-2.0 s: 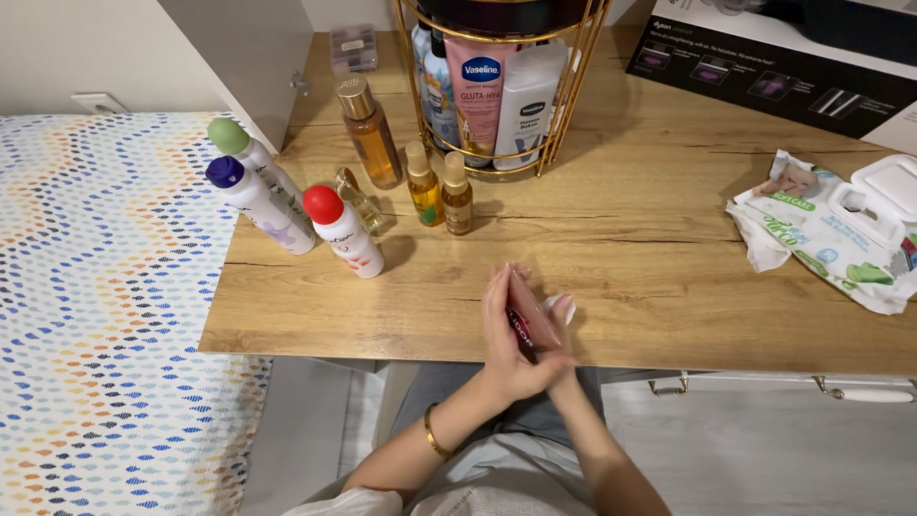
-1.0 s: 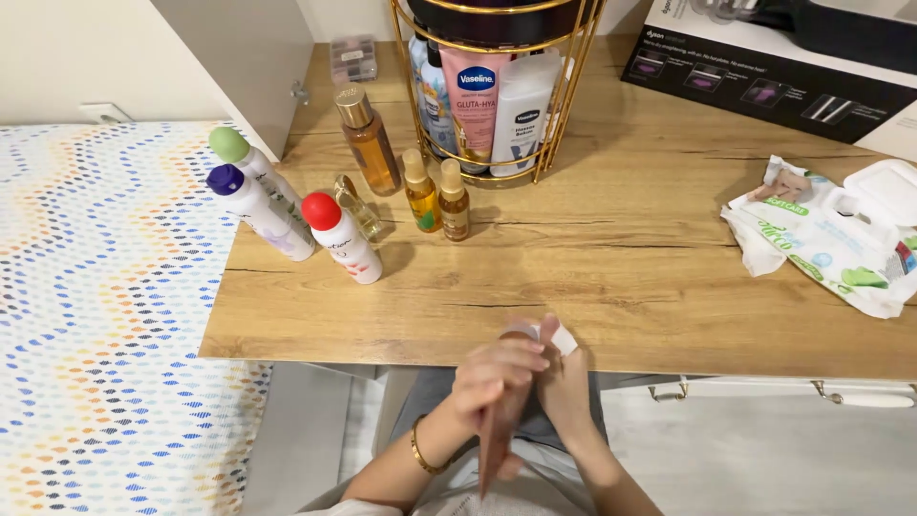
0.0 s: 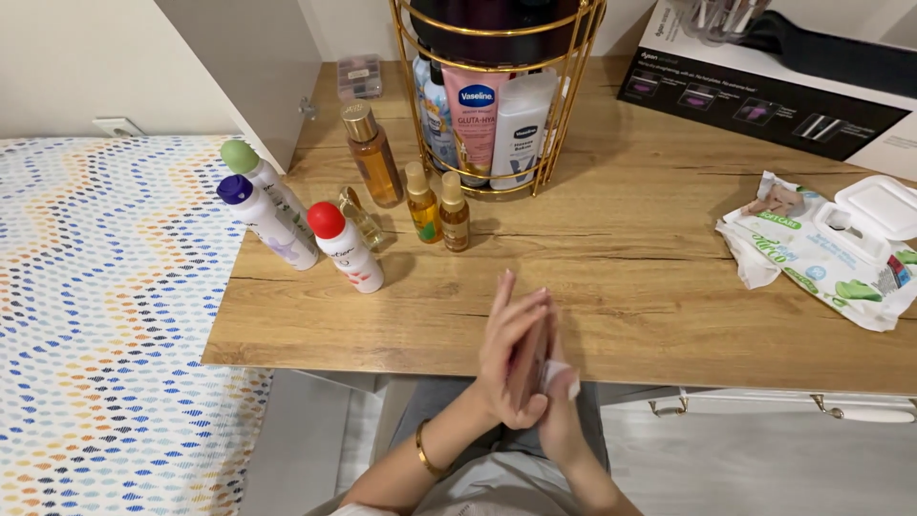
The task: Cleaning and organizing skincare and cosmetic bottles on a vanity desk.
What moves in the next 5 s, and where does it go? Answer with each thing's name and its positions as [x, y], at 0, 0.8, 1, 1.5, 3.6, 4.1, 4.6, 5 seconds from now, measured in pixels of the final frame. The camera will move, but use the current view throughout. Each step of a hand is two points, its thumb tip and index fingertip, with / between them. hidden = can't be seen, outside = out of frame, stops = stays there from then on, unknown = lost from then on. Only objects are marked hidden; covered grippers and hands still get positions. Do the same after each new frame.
dusty pink cosmetic tube: [530, 358] [555, 333] [551, 327] [522, 324] hidden hidden hidden hidden
white wet wipe: [559, 378] [571, 369] [568, 363] [562, 335] [634, 292] stops
left hand: [543, 396]/[538, 308] [538, 329]/[544, 282] [536, 313]/[525, 269] [559, 367]/[521, 267] unknown
right hand: [572, 361]/[551, 306] [605, 348]/[566, 300] [608, 347]/[568, 291] [577, 333]/[534, 269] [691, 264]/[629, 241] stops

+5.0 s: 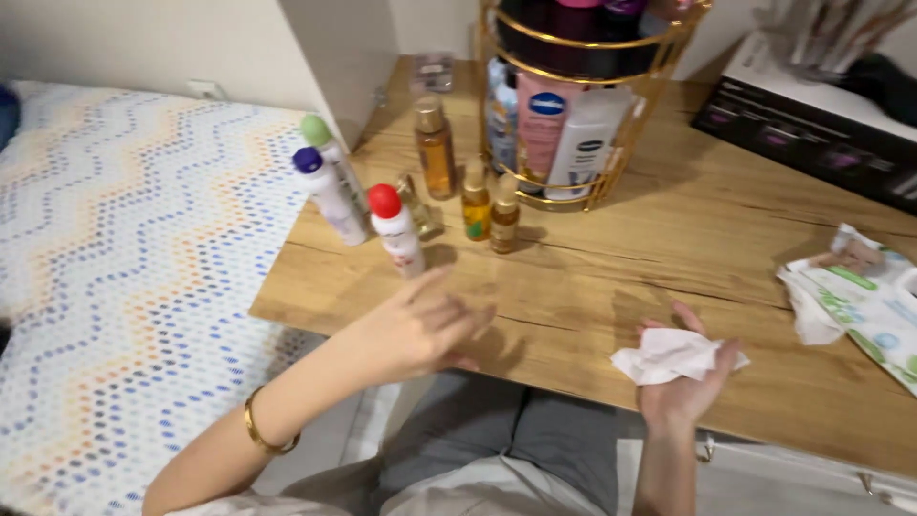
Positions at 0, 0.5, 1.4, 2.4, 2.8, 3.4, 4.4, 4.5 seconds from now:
white wet wipe: [671, 355] [666, 345] [594, 328] [506, 338] [522, 349] [510, 349] [508, 362] [501, 360]
white deodorant can with red cap: [397, 234] [397, 234] [474, 304] [515, 323] [519, 324] [515, 324] [512, 332] [501, 330]
left hand: [472, 354]/[484, 303] [373, 260]/[360, 244] [480, 336]/[466, 295] [502, 369]/[504, 322] [500, 360]/[501, 316] [495, 361]/[495, 323] [485, 372]/[487, 302] [493, 379]/[486, 299]
right hand: [741, 341]/[675, 307] [739, 337]/[673, 302] [667, 333]/[618, 279] [489, 317]/[557, 270] [496, 330]/[548, 286] [479, 324]/[555, 280] [483, 350]/[511, 316] [482, 353]/[505, 317]

